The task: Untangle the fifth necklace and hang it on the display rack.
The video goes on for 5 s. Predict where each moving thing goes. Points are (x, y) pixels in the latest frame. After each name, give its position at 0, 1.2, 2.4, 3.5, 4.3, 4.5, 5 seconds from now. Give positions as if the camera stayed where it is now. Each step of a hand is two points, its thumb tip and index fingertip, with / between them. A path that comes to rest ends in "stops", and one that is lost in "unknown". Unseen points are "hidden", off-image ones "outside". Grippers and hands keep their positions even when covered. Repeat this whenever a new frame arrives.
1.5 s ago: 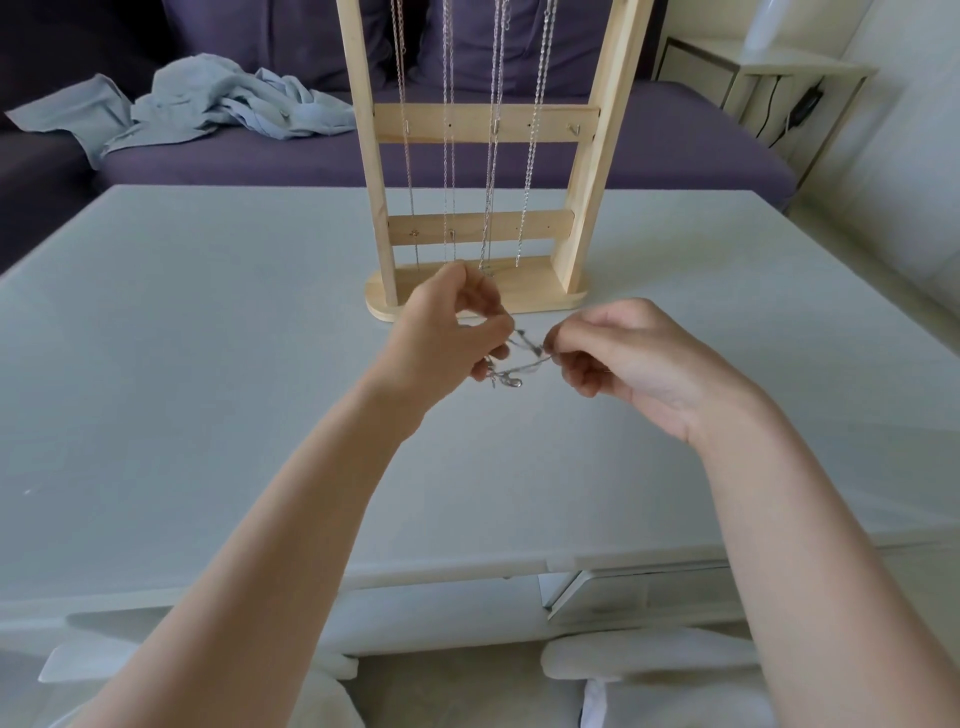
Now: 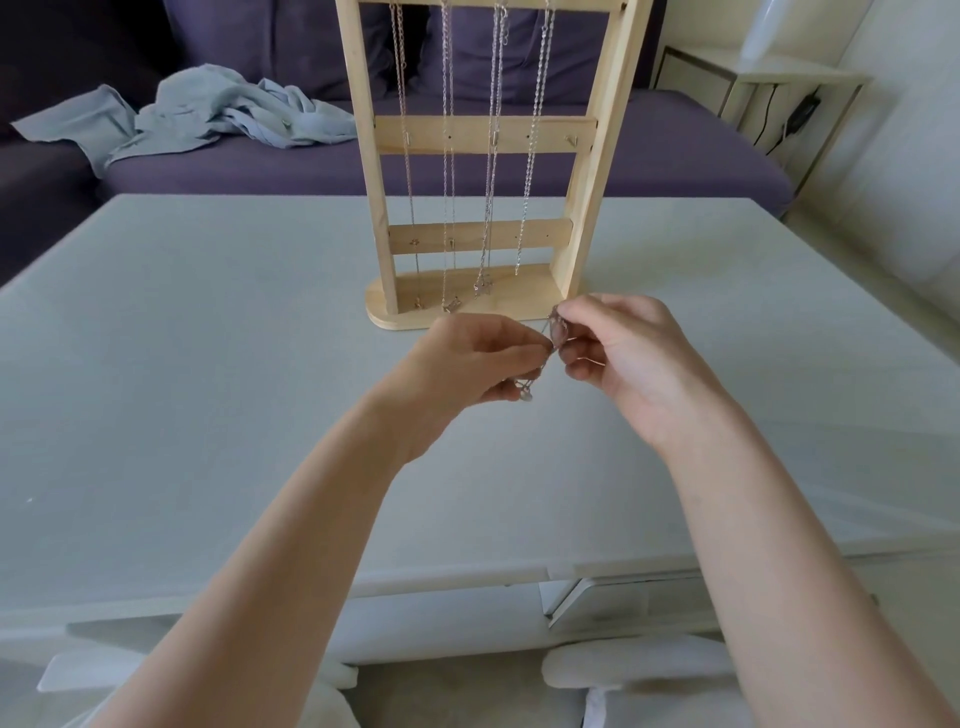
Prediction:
tangled silver necklace: (540, 363) (531, 365) (506, 331) (493, 363) (515, 358) (512, 358) (529, 328)
left hand: (541, 357)/(550, 359) (527, 346)/(533, 355) (484, 313)/(492, 325) (489, 311)/(497, 325) (505, 299)/(509, 310) (502, 300)/(507, 310) (510, 332)/(514, 344)
right hand: (554, 315)/(554, 324) (525, 327)/(529, 339) (555, 322)/(536, 316) (505, 348)/(493, 343) (514, 331)/(523, 336) (528, 321)/(523, 335) (571, 296)/(555, 310)

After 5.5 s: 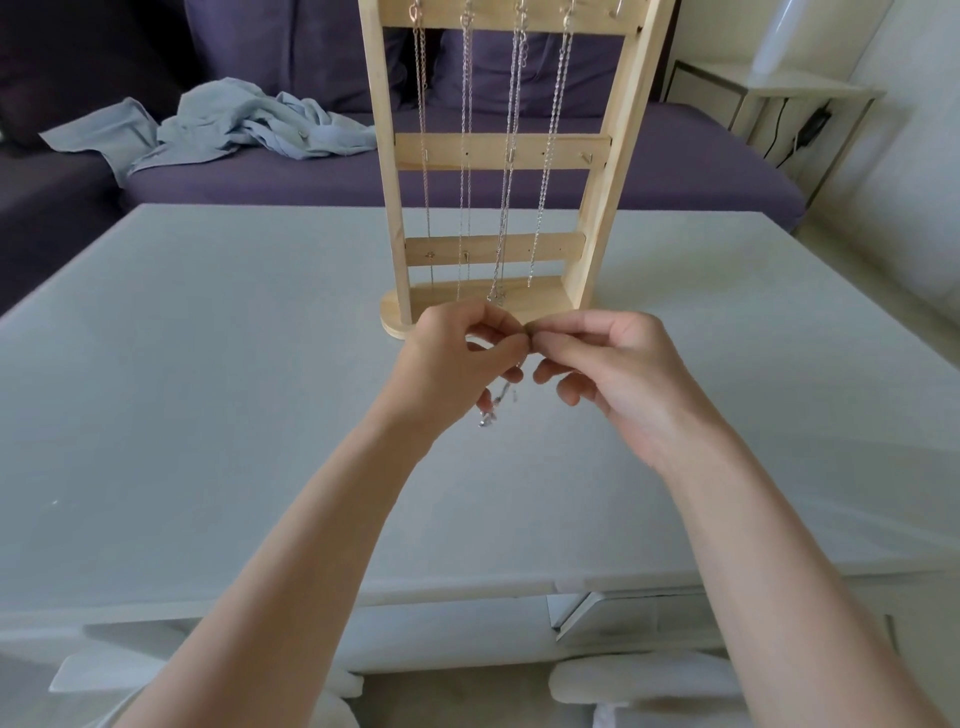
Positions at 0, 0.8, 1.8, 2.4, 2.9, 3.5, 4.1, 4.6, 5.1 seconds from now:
tangled silver necklace: (507, 384) (487, 391) (510, 385) (517, 383) (531, 383) (520, 377) (509, 372) (525, 352) (515, 399)
left hand: (520, 340)/(525, 344) (510, 340)/(510, 350) (525, 337)/(523, 330) (501, 343)/(499, 340) (516, 336)/(517, 326) (494, 344)/(509, 380) (502, 329)/(523, 357) (522, 361)/(524, 364) (518, 380)/(531, 380)
right hand: (534, 347)/(523, 339) (517, 352)/(519, 358) (527, 327)/(521, 334) (529, 340)/(521, 346) (523, 336)/(519, 339) (518, 340)/(511, 347) (519, 329)/(515, 336) (573, 283)/(559, 288) (549, 343)/(539, 345)

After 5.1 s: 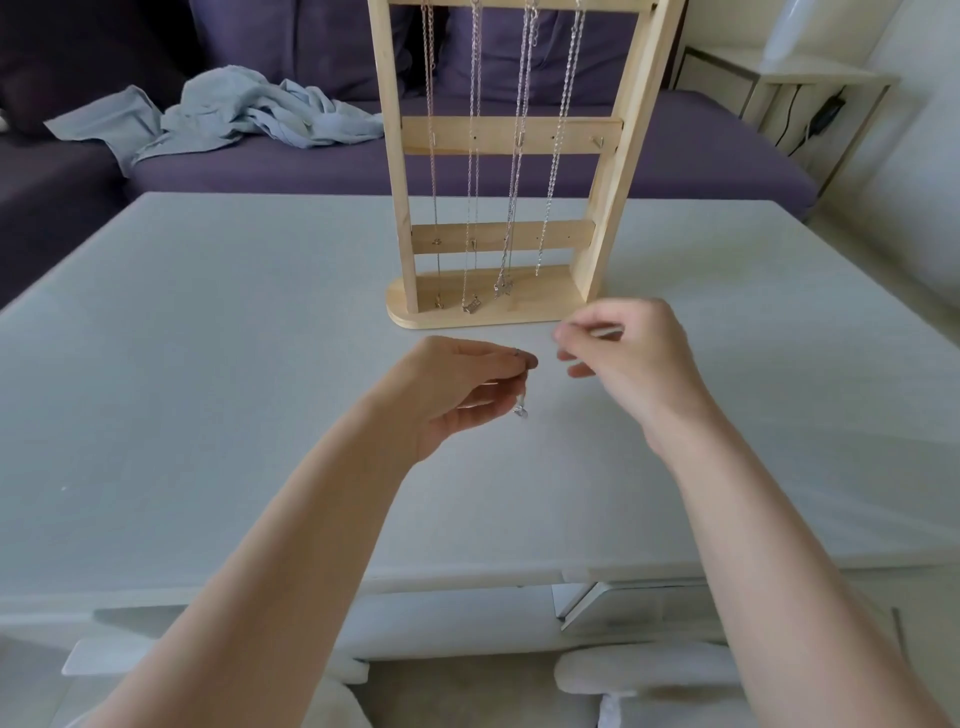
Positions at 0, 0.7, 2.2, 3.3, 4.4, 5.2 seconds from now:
tangled silver necklace: (523, 387) (525, 401) (532, 346) (530, 346) (516, 390) (522, 414)
left hand: (527, 368)/(539, 368) (519, 391)/(529, 391) (488, 320)/(480, 324) (483, 347)/(494, 350) (521, 341)/(528, 361) (525, 379)/(523, 319)
right hand: (558, 331)/(548, 334) (530, 364)/(536, 383) (542, 314)/(550, 317) (576, 328)/(572, 296) (531, 344)/(528, 350) (525, 369)/(526, 378)

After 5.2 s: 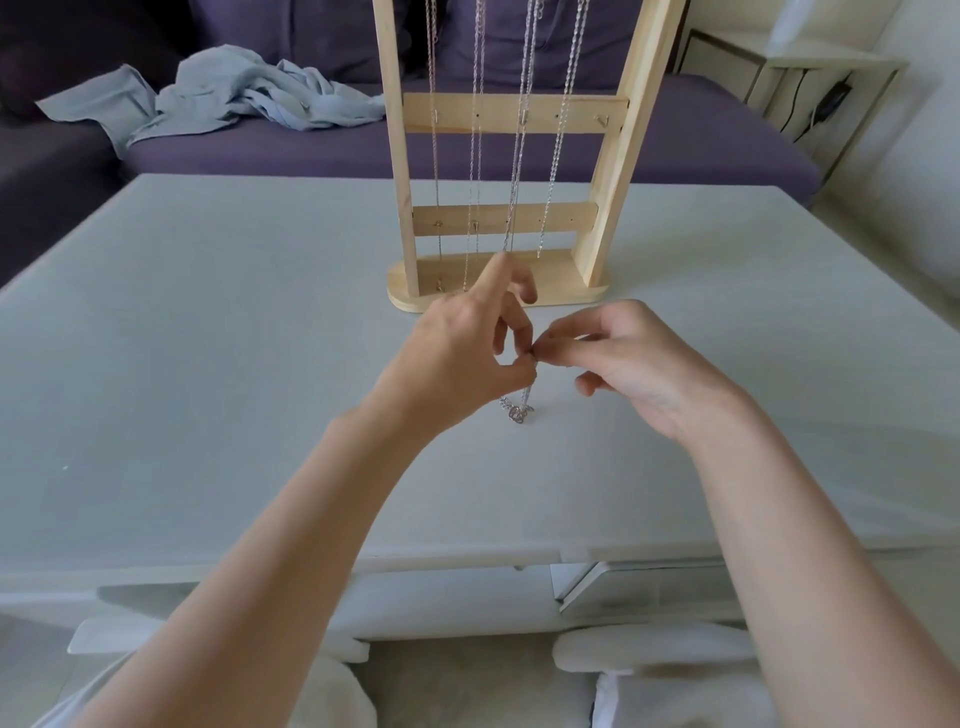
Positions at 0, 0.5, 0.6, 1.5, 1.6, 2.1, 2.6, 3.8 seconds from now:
tangled silver necklace: (523, 396) (521, 405) (521, 405) (535, 422) (526, 422) (519, 417) (527, 411) (505, 389)
left hand: (527, 361)/(526, 300) (526, 367)/(515, 307) (524, 366)/(511, 306) (532, 388)/(525, 329) (535, 383)/(525, 326) (528, 372)/(521, 312) (548, 352)/(527, 299) (507, 321)/(489, 280)
right hand: (527, 351)/(528, 360) (522, 357)/(524, 368) (522, 356)/(524, 360) (539, 383)/(521, 352) (533, 383)/(526, 347) (539, 382)/(521, 331) (520, 349)/(539, 310) (512, 319)/(521, 281)

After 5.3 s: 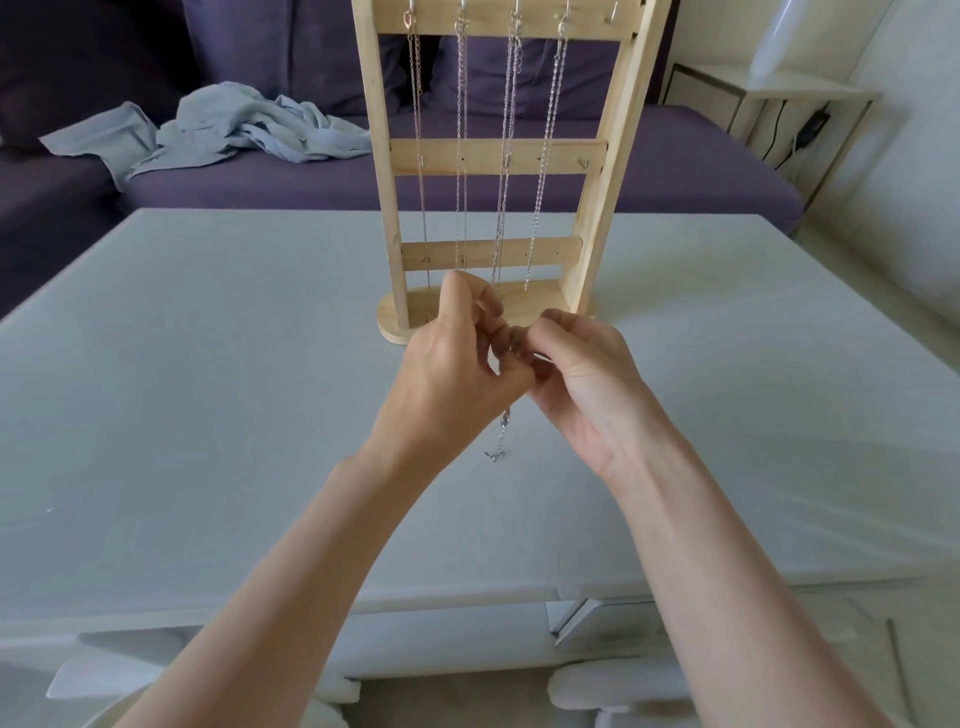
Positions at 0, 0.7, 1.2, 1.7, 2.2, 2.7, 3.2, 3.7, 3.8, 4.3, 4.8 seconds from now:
tangled silver necklace: (504, 417) (512, 409) (521, 413) (521, 413) (514, 436) (522, 410) (519, 419) (517, 434) (517, 431) (491, 395) (499, 406)
left hand: (524, 357)/(491, 316) (519, 366)/(492, 311) (526, 361)/(500, 315) (530, 371)/(528, 315) (524, 386)/(537, 332) (527, 372)/(522, 327) (516, 385)/(516, 337) (509, 399)/(516, 350) (508, 397)/(514, 346) (484, 325)/(463, 311) (500, 359)/(488, 325)
right hand: (510, 340)/(541, 327) (509, 356)/(531, 327) (517, 356)/(537, 332) (522, 353)/(552, 335) (528, 369)/(542, 337) (529, 353)/(547, 317) (519, 382)/(527, 326) (505, 398)/(521, 358) (507, 392)/(523, 352) (512, 341)/(519, 315) (504, 368)/(505, 373)

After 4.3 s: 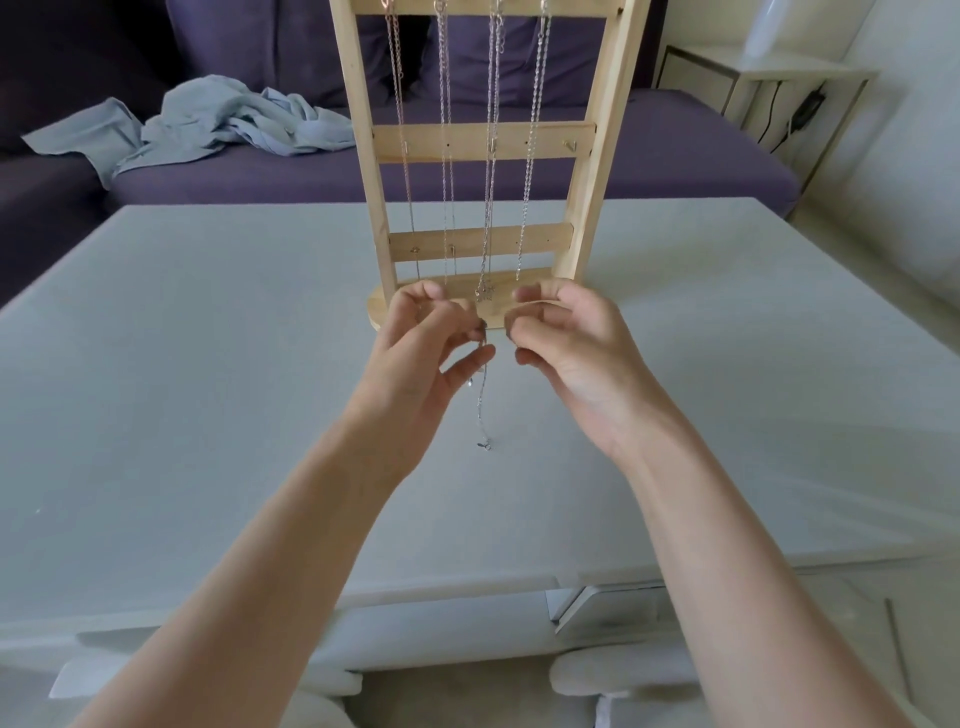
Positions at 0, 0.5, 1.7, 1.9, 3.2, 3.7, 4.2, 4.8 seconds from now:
tangled silver necklace: (482, 383) (490, 394) (501, 408) (501, 405) (517, 396) (512, 406) (500, 398) (495, 429)
left hand: (473, 313)/(450, 298) (489, 347)/(476, 312) (504, 359)/(492, 315) (502, 365)/(484, 329) (501, 360)/(479, 315) (503, 365)/(497, 316) (489, 348)/(469, 323) (502, 389)/(511, 389)
right hand: (502, 328)/(508, 302) (494, 356)/(495, 360) (508, 358)/(504, 365) (514, 336)/(512, 348) (518, 371)/(502, 377) (507, 366)/(516, 368) (502, 361)/(506, 366) (505, 375)/(514, 389)

